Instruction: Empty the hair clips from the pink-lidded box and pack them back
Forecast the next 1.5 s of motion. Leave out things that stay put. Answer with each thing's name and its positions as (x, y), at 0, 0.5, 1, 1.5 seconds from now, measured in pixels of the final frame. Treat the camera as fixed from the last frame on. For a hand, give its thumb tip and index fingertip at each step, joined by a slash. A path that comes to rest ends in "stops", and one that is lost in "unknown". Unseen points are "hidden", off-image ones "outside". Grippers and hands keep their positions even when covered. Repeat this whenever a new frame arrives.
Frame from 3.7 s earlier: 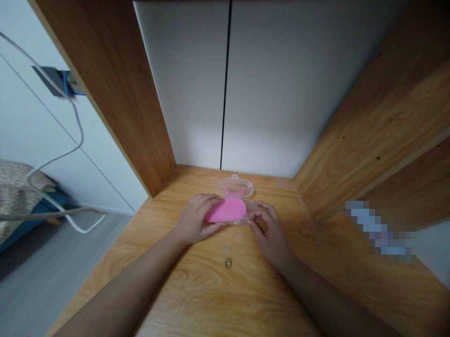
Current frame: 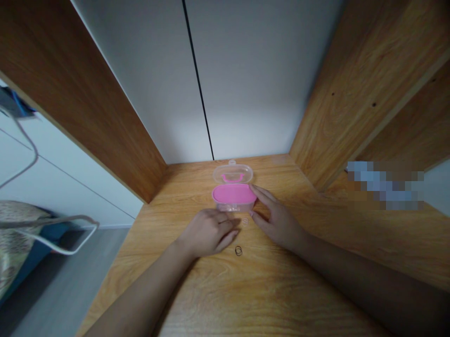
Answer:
left hand: (235, 232)/(239, 223) (243, 244)/(242, 229) (240, 240)/(240, 239) (241, 233)/(239, 232)

